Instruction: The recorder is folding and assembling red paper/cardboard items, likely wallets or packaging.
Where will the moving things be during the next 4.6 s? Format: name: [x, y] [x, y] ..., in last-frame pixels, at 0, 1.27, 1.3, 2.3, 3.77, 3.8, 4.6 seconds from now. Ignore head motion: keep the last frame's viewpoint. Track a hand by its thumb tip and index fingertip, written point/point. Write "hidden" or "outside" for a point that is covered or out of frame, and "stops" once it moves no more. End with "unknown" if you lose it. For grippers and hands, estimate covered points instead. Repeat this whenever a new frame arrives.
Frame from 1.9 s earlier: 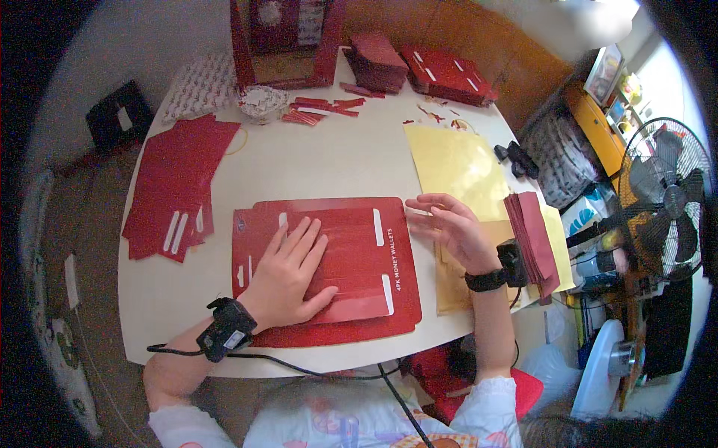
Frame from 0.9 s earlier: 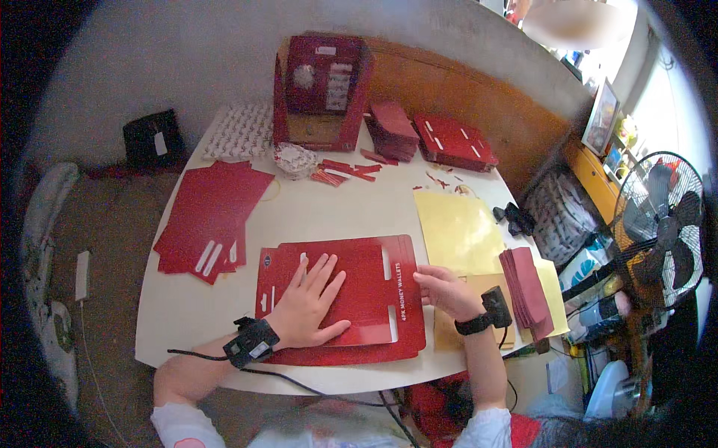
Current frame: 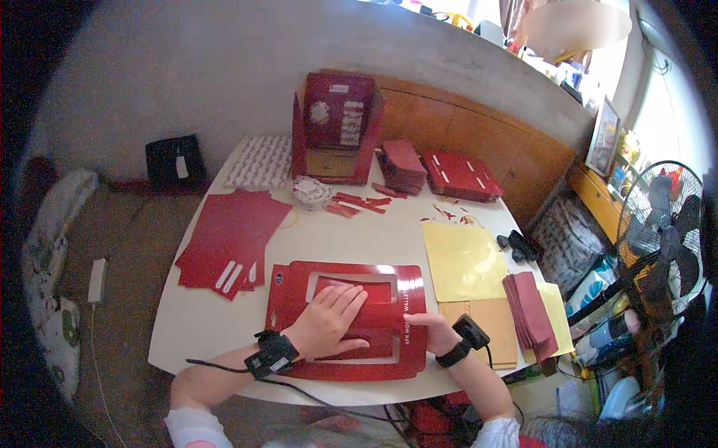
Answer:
left hand: [366, 346]/[363, 292] [350, 327]/[361, 303] [350, 328]/[362, 303] [321, 324]/[337, 304] [345, 334]/[353, 299] stops
right hand: [403, 316]/[388, 301] [374, 331]/[371, 317] [374, 331]/[371, 318] [376, 329]/[373, 314] [371, 329]/[367, 315] stops

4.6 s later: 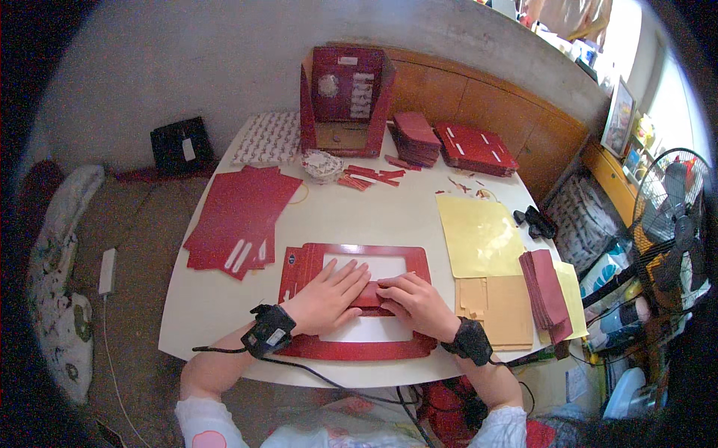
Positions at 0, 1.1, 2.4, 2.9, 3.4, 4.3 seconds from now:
left hand: [359, 312]/[366, 274] [358, 308]/[366, 274] [358, 308]/[357, 296] stops

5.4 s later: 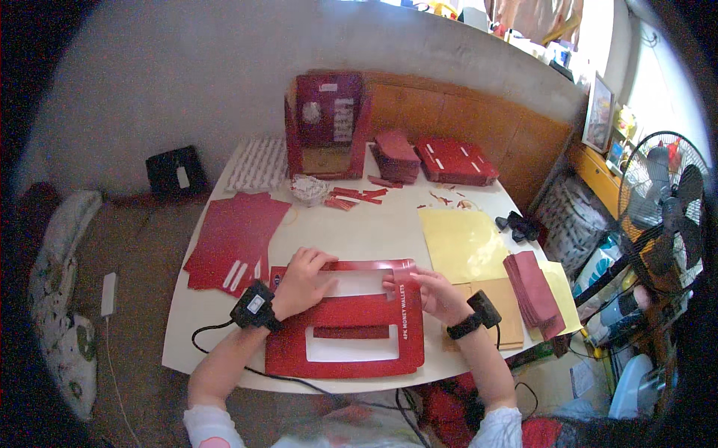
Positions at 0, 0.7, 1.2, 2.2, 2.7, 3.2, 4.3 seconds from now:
red cardboard wallet package with two windows: [346, 315] [356, 291] [354, 287] [352, 260] [342, 264] [342, 267] [351, 267]
left hand: [333, 281]/[332, 261] [349, 246]/[347, 233] [333, 250]/[330, 244] [387, 311]/[394, 288] [378, 306]/[385, 289] [375, 309]/[382, 296] [371, 317]/[373, 294]
right hand: [410, 273]/[394, 273] [424, 264]/[406, 263] [414, 285]/[404, 277] [398, 308]/[397, 292] [409, 288]/[423, 267] [402, 301]/[397, 299] [386, 312]/[383, 300]

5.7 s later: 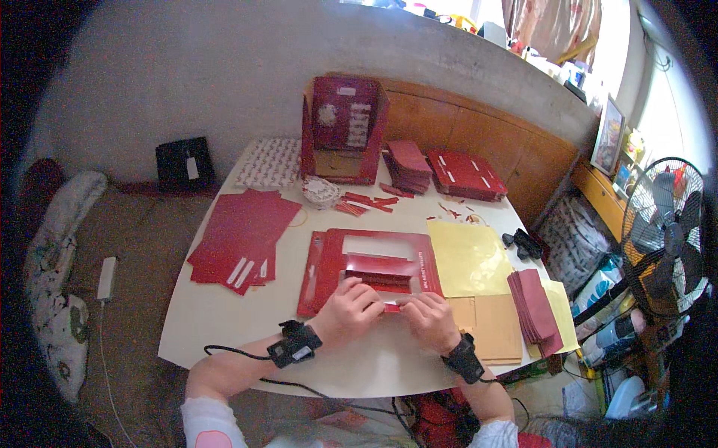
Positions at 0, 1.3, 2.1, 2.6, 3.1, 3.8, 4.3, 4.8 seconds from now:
red cardboard wallet package with two windows: [371, 270] [384, 268] [391, 269] [389, 270] [385, 267] [357, 272] [356, 269] [370, 268]
left hand: [374, 315]/[377, 307] [371, 312]/[374, 303] [369, 315]/[376, 303] [360, 316]/[370, 303] [344, 305]/[352, 292] [355, 322]/[361, 310] [348, 317]/[349, 309] [345, 318]/[348, 300]
right hand: [407, 311]/[408, 311] [396, 316]/[394, 309] [393, 318]/[387, 307] [392, 318]/[387, 306] [403, 307]/[400, 298] [397, 316]/[390, 305] [410, 308]/[402, 299] [428, 300]/[414, 292]

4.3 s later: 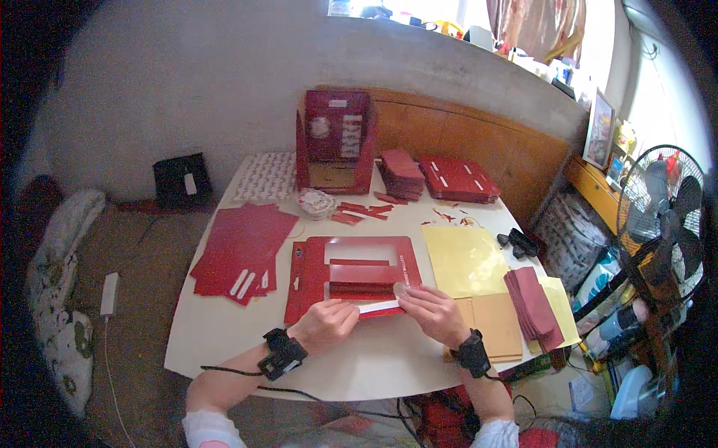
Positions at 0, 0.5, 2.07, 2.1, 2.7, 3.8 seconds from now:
red cardboard wallet package with two windows: [356, 276] [369, 274] [373, 279] [373, 279] [373, 279] [377, 270]
left hand: [349, 322]/[350, 315] [346, 323]/[349, 306] [354, 328]/[358, 319] [354, 328]/[358, 319] [350, 326]/[353, 318] [341, 312]/[343, 301]
right hand: [410, 311]/[402, 302] [427, 303]/[413, 296] [397, 304]/[400, 302] [397, 305]/[400, 303] [426, 273]/[428, 273] [452, 255]/[440, 258]

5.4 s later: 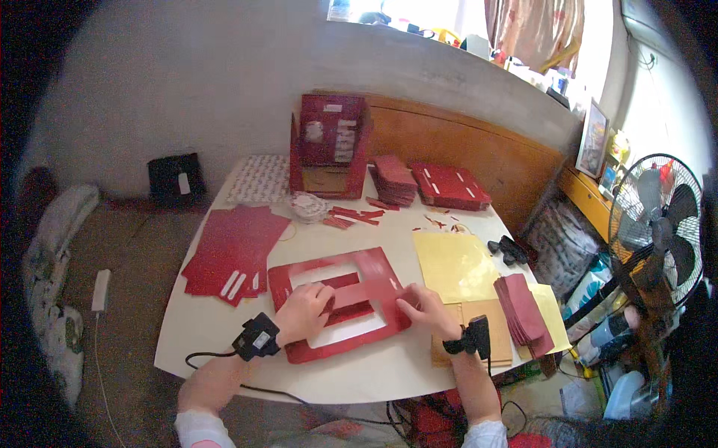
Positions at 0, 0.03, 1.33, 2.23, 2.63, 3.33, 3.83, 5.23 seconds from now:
red cardboard wallet package with two windows: [339, 301] [338, 301] [339, 297] [336, 278] [336, 277] [330, 283] [330, 283] [345, 290]
left hand: [325, 314]/[334, 293] [324, 313]/[333, 293] [350, 340]/[355, 301] [344, 326]/[351, 306] [348, 327]/[354, 308] [347, 324]/[350, 308] [351, 327]/[353, 311] [340, 347]/[339, 331]
right hand: [398, 300]/[401, 294] [397, 302]/[401, 297] [391, 307]/[399, 305] [394, 313]/[393, 300] [390, 317]/[390, 305] [382, 315]/[383, 307] [374, 320]/[375, 298] [368, 340]/[363, 329]

